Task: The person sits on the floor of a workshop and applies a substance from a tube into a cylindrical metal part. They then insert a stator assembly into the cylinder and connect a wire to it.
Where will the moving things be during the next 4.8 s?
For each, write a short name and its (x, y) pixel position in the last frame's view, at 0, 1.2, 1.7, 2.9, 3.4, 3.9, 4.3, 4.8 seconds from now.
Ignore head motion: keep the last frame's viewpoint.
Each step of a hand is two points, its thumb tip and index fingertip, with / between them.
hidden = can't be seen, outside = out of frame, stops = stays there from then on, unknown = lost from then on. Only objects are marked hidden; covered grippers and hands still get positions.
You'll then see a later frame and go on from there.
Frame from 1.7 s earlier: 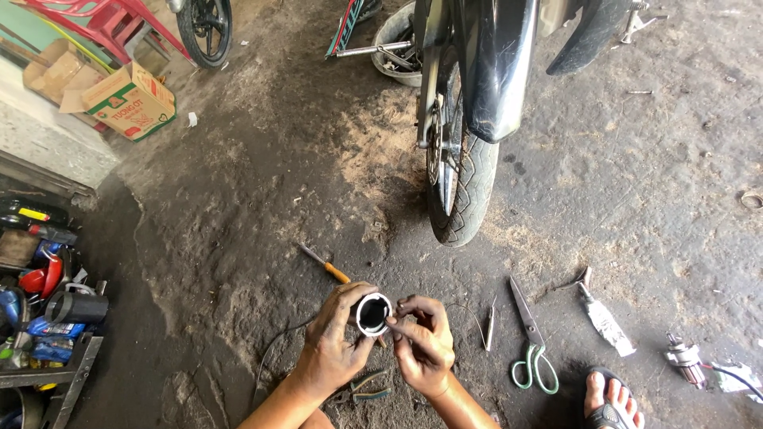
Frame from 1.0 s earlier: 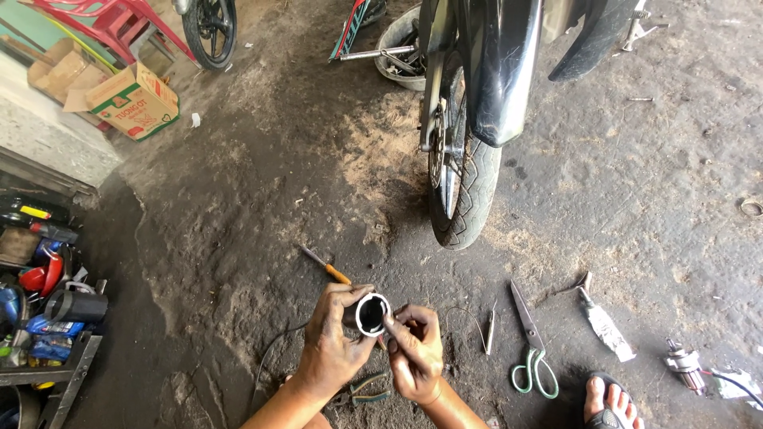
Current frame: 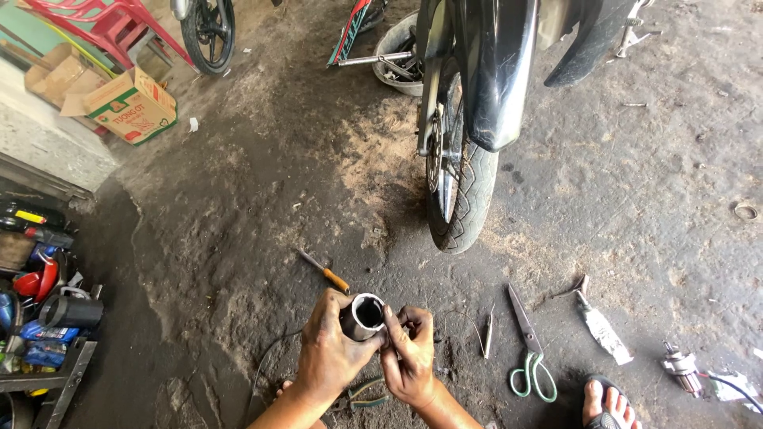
silver cylindrical motor housing: (364, 316) (361, 312) (364, 318) hidden hidden (399, 312) (414, 322) (393, 359)
motor armature assembly with cable: (682, 368) (682, 368) (682, 368) (682, 368) (682, 368) (682, 368) (682, 368) (646, 365)
right hand: (390, 341)/(386, 310) (388, 337)/(383, 313) (397, 339)/(386, 313) outside outside outside (667, 358)/(675, 333) (661, 362)/(677, 343)

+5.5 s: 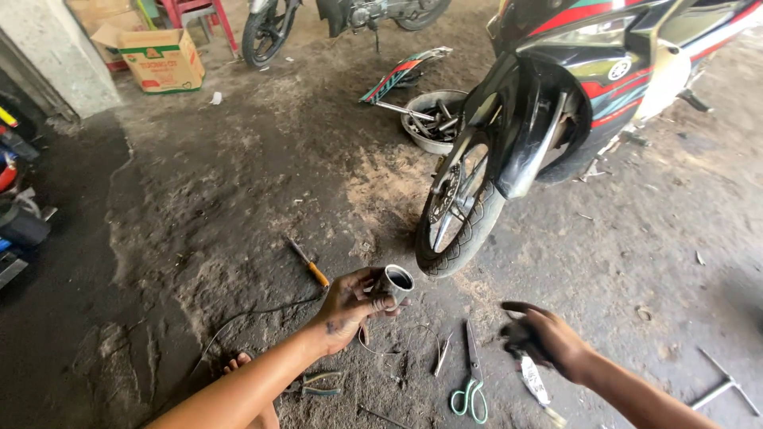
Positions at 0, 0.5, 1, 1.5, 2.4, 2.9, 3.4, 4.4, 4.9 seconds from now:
silver cylindrical motor housing: (395, 284) (388, 284) (385, 300) (374, 313) (358, 323) (361, 323) (372, 314) (454, 317) (463, 326)
motor armature assembly with cable: (520, 340) (377, 347) (371, 345) (372, 353) (368, 343) (373, 343) (383, 335) (418, 325) (425, 331)
left hand: (395, 301)/(398, 276) (382, 284)/(390, 280) (370, 300)/(382, 308) (364, 309)/(372, 304) (372, 296)/(355, 312) (360, 287)/(378, 278) (351, 265)/(365, 255) (426, 410)/(425, 337) (429, 396)/(420, 377)
right hand: (519, 310)/(498, 305) (381, 319)/(381, 304) (377, 310)/(371, 306) (366, 324)/(364, 321) (352, 341)/(377, 317) (349, 343)/(373, 321) (358, 333)/(378, 312) (453, 312)/(423, 318) (462, 318)/(438, 318)

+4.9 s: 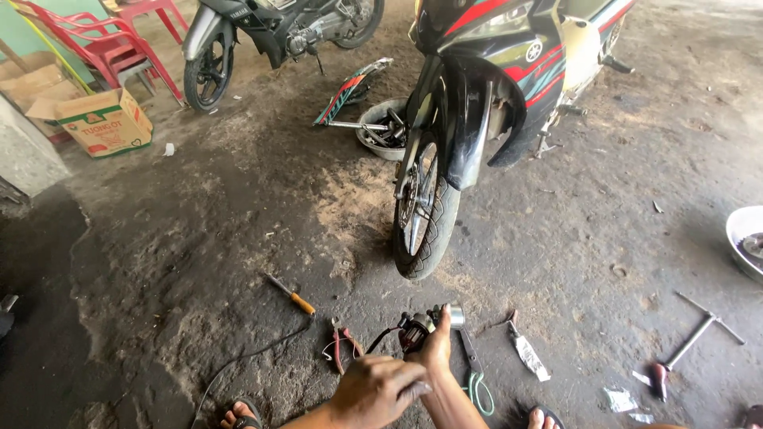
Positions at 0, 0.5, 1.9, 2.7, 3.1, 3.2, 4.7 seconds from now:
silver cylindrical motor housing: (452, 317) (454, 310) (422, 291) (408, 303) (413, 301) (415, 298) (442, 296)
motor armature assembly with cable: (416, 330) (415, 320) (397, 318) (399, 340) (405, 339) (406, 338) (383, 293)
left hand: (429, 391)/(419, 375) (425, 372)/(413, 390) (387, 297)/(390, 302) (390, 320)/(403, 327) (397, 318)/(404, 321) (396, 316)/(401, 318) (358, 282)/(365, 272)
right hand: (448, 310)/(427, 315) (451, 301)/(429, 300) (418, 287)/(413, 289) (401, 304)/(411, 306) (409, 302)/(409, 306) (410, 300)/(410, 305) (423, 302)/(417, 307)

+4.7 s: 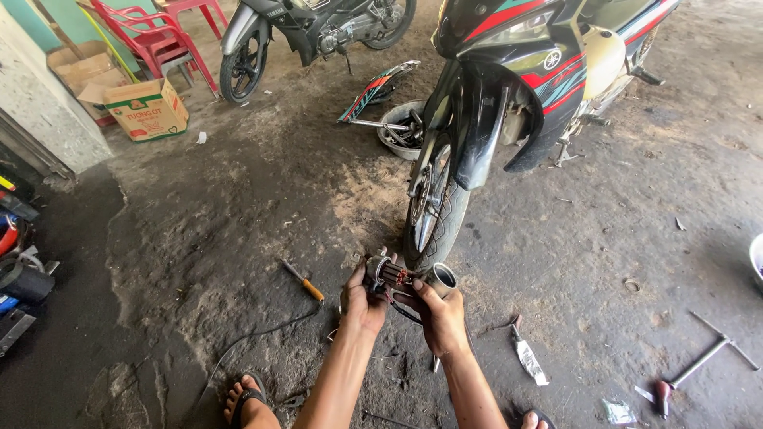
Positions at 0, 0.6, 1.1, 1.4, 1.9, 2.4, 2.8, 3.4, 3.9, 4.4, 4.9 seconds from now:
silver cylindrical motor housing: (439, 280) (444, 294) (448, 301) (445, 299) (456, 279) (441, 278) (426, 285) stops
motor armature assembly with cable: (385, 274) (388, 271) (402, 274) (396, 273) (379, 264) (377, 264) (381, 268) (389, 273) (399, 272) stops
left hand: (363, 262)/(371, 255) (361, 260)/(371, 248) (374, 260)/(390, 244) (370, 261)/(384, 247) (356, 256)/(364, 242) (350, 250)/(359, 243) (352, 250)/(364, 246) (368, 254)/(381, 249) (379, 255)/(392, 253) stops
right hand: (420, 283)/(415, 289) (406, 290)/(419, 272) (413, 288)/(434, 283) (409, 289)/(426, 282) (436, 285)/(452, 268) (432, 290)/(439, 265) (415, 295)/(422, 271) stops

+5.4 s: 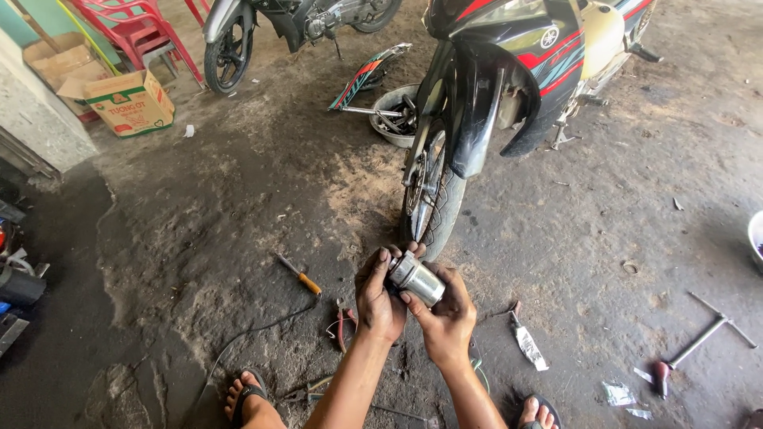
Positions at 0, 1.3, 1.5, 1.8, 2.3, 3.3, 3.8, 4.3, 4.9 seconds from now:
silver cylindrical motor housing: (423, 284) (403, 279) (405, 281) stops
motor armature assembly with cable: (401, 269) (377, 266) (380, 268) (386, 266) (391, 268) (388, 263) (393, 264) stops
left hand: (381, 253)/(396, 256) (356, 249)/(379, 243) (363, 252)/(383, 250) (367, 251)/(398, 244) (382, 251)/(405, 246) (378, 239)/(394, 244) (388, 243)/(405, 244) (387, 251)/(404, 249) (387, 244)/(399, 251)
right hand: (404, 295)/(426, 266) (397, 302)/(426, 269) (403, 301)/(422, 269) (409, 302)/(422, 273) (436, 288)/(407, 283) (438, 279)/(408, 291) (431, 279)/(395, 284) (436, 281)/(399, 294) (430, 278)/(394, 303)

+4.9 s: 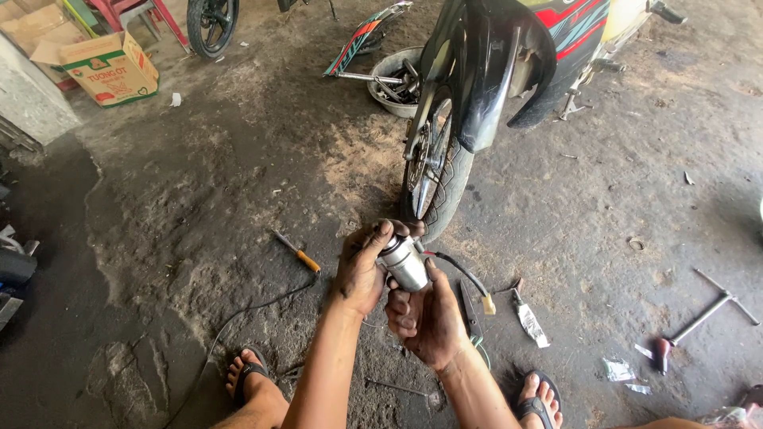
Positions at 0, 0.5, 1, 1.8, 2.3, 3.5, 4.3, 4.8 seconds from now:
left hand: (388, 225)/(401, 233) (406, 233)/(403, 230) (404, 232)/(408, 227) (402, 227)/(405, 228) (400, 228)/(408, 232) (398, 230)/(402, 227) (411, 240)/(411, 231) (399, 232)/(420, 229)
right hand: (433, 260)/(396, 286) (429, 263)/(401, 273) (417, 274)/(408, 262) (400, 283)/(418, 250) (402, 285)/(425, 262) (411, 284)/(424, 258) (414, 293)/(430, 267) (412, 295)/(431, 269)

